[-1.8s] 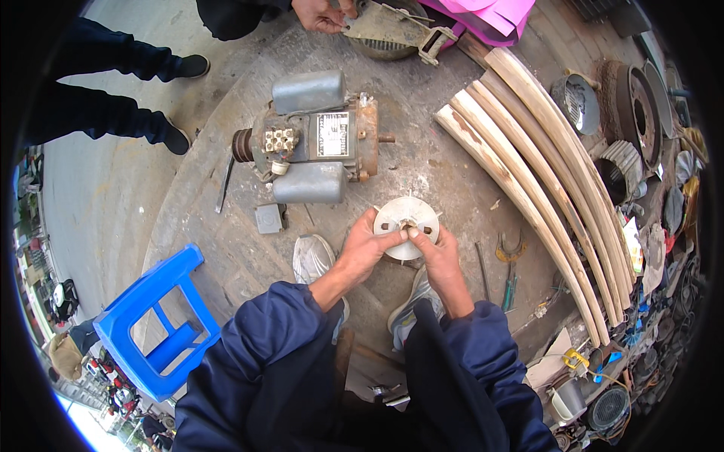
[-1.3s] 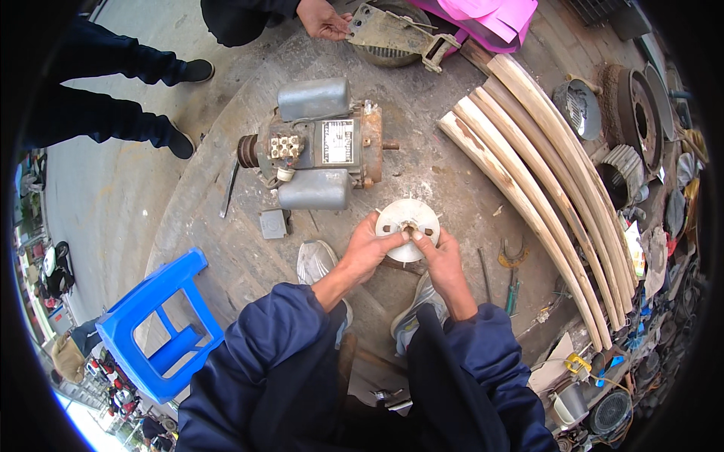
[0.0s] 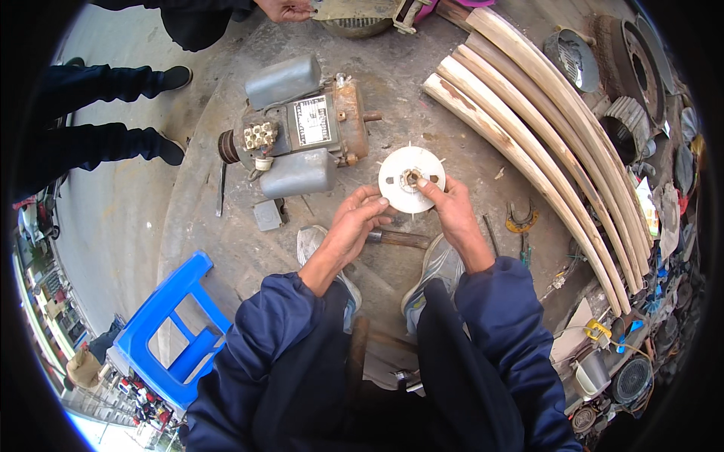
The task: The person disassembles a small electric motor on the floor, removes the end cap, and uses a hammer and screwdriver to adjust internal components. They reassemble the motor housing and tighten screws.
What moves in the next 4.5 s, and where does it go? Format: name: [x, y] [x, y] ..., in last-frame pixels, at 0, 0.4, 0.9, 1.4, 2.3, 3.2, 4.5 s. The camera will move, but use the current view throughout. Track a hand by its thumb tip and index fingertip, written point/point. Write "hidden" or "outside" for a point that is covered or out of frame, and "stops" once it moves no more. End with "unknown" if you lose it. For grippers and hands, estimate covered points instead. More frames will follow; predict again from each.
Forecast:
white plastic fan impeller: [412, 179] [405, 124] [387, 114] [390, 107] [378, 115] [371, 112] [367, 113]
wooden-handled hammer: [394, 237] [394, 237] [394, 237] [394, 237] [394, 237] [417, 231] [422, 130]
left hand: [386, 200]/[387, 189] [365, 204]/[370, 196] [354, 209]/[359, 201] [357, 209]/[361, 201] [380, 93]/[379, 74] [362, 130]/[367, 75] [359, 121]/[366, 76]
right hand: [417, 179]/[414, 173] [408, 125]/[412, 123] [391, 113]/[405, 104] [384, 125]/[399, 105] [390, 128]/[383, 105] [407, 243]/[412, 239] [405, 127]/[385, 150]

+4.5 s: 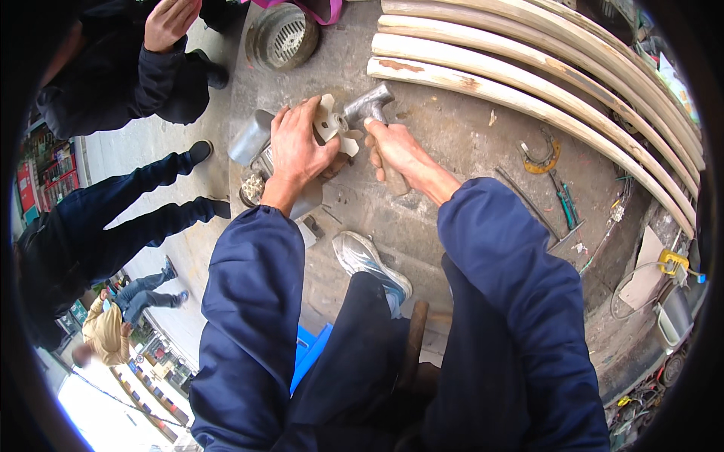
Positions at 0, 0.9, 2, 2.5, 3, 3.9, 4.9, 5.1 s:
white plastic fan impeller: [335, 124] [332, 126] [332, 127] [330, 128] [330, 128] [324, 144] stops
wooden-handled hammer: [378, 119] [371, 125] [374, 120] [370, 127] [370, 127] [443, 154] stops
left hand: [332, 134]/[317, 96] [331, 135]/[318, 99] [330, 135]/[315, 101] [329, 134]/[315, 100] [330, 135]/[316, 101] [409, 249]/[407, 224] [385, 226]/[391, 216] [330, 203]/[348, 189]
right hand: [369, 121]/[367, 148] [363, 125]/[363, 151] [361, 127]/[361, 151] [360, 131]/[361, 155] [360, 133]/[365, 156] [378, 136]/[360, 113] [381, 113]/[370, 112] [318, 98]/[312, 89]

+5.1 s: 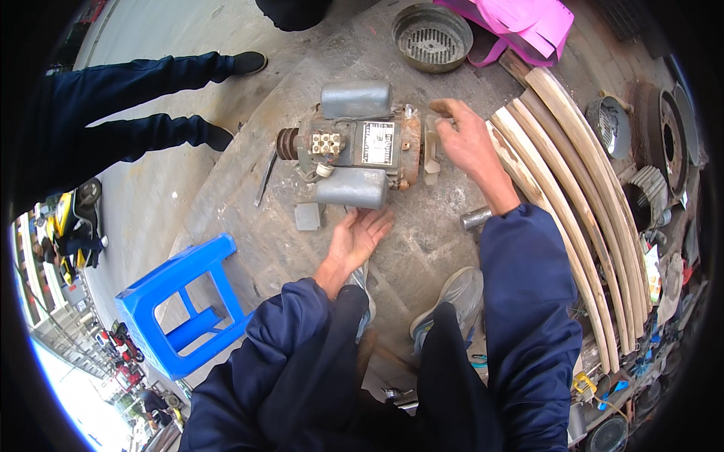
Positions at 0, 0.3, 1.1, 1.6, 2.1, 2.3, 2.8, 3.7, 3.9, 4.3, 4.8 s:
grey electric motor: [360, 144] [361, 144] [359, 150] [352, 148] [354, 147] [355, 148] [356, 151] [351, 142] [346, 140] stops
wooden-handled hammer: [476, 220] [476, 220] [483, 233] [460, 220] [446, 210] [447, 208] [509, 243] [462, 249] stops
round vented metal fan cover: [432, 38] [432, 38] [432, 38] [432, 38] [432, 38] [432, 38] [432, 38] [440, 48] [453, 90] [416, 236] [400, 207]
left hand: [358, 205]/[379, 202] [345, 185]/[368, 176] [335, 181]/[355, 174] [325, 178]/[347, 172] [324, 178]/[346, 171] [323, 178]/[346, 171] [323, 183]/[344, 173] [318, 157]/[337, 151] [314, 143]/[333, 139] [355, 204]/[370, 203] [351, 202]/[384, 201]
right hand: [442, 120]/[436, 106] [411, 103]/[410, 99] [480, 242]/[495, 230] [440, 219]/[436, 223] [415, 208]/[412, 212] [420, 206]/[415, 210] [506, 249]/[518, 244] [450, 75]/[456, 68] [481, 101]/[488, 92] [435, 226]/[441, 212] [403, 190]/[438, 170]

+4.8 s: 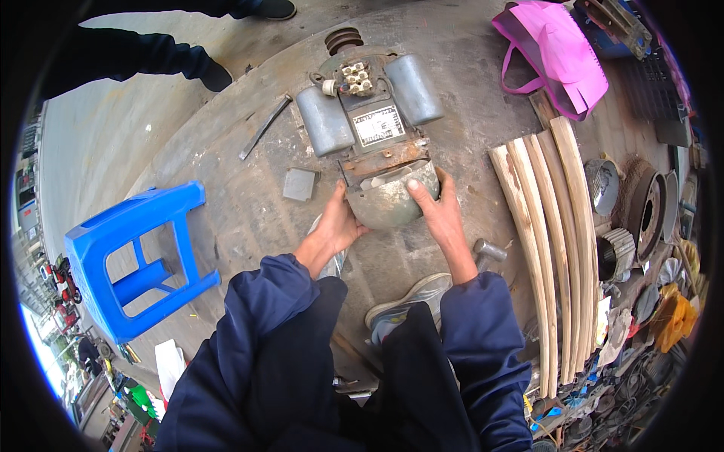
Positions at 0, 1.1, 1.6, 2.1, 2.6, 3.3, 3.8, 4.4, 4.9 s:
round vented metal fan cover: [393, 195] [391, 175] [390, 171] [391, 174] [391, 175] [391, 173] [390, 166] stops
left hand: [343, 177]/[373, 185] [339, 168]/[360, 172] [340, 163]/[362, 164] [339, 168]/[362, 165] [341, 169]/[364, 168] [341, 168]/[361, 166] [328, 190]/[331, 190] [352, 190]/[345, 182] [365, 189]/[347, 190]
right hand: [408, 180]/[438, 170] [441, 157]/[425, 157] [439, 156]/[420, 158] [441, 158]/[420, 159] [443, 159]/[421, 161] [439, 156]/[422, 159] [426, 228]/[426, 229] [402, 238]/[405, 239] [407, 244]/[407, 247]

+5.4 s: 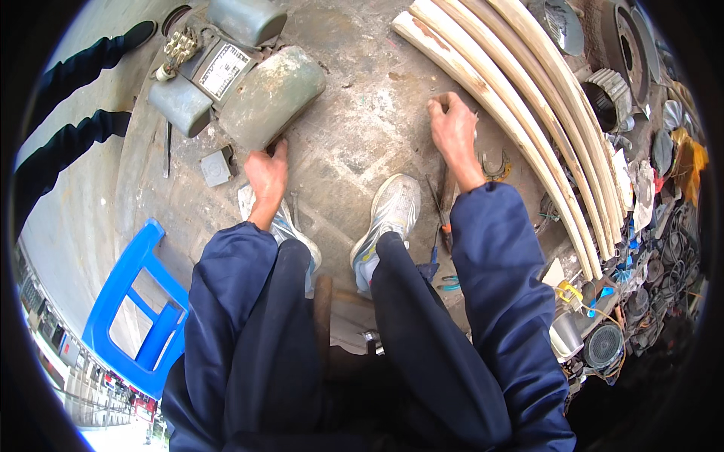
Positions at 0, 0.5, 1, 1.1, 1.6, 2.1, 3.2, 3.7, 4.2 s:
small metal screw: hidden hidden hidden hidden [339, 161] [336, 172] [342, 176] [338, 173] [336, 169]
left hand: [282, 143]/[273, 148] [282, 148]/[276, 144] [288, 158]/[285, 154] [289, 159]/[286, 155] [326, 161]/[335, 168] [329, 170]/[337, 176] stops
right hand: [429, 105]/[433, 106] [433, 94]/[438, 89] [422, 95]/[427, 89] [422, 95]/[427, 89] [354, 159]/[362, 155] [341, 178]/[346, 173] [347, 178]/[349, 171] [342, 176]/[344, 172] [344, 174]/[344, 167]

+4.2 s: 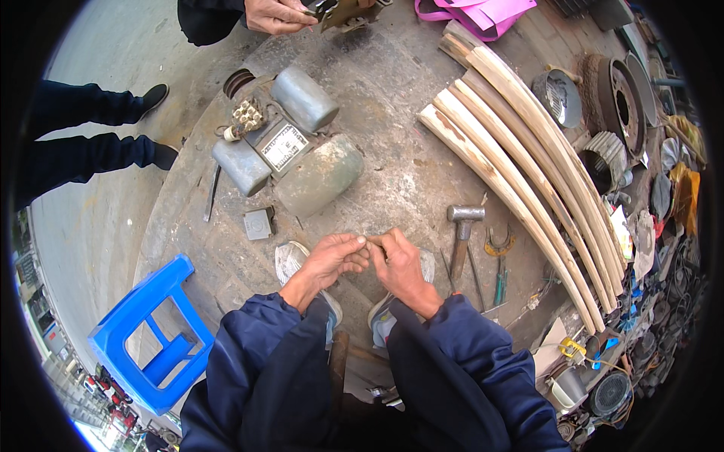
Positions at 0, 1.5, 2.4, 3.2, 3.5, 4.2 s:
small metal screw: [365, 240] [367, 232] [316, 161] hidden hidden hidden
left hand: [361, 237]/[367, 246] [361, 227]/[365, 241] [327, 237]/[330, 244] stops
right hand: [372, 245]/[372, 239] [370, 236]/[369, 232] [322, 165]/[324, 162] [323, 158]/[327, 154] stops

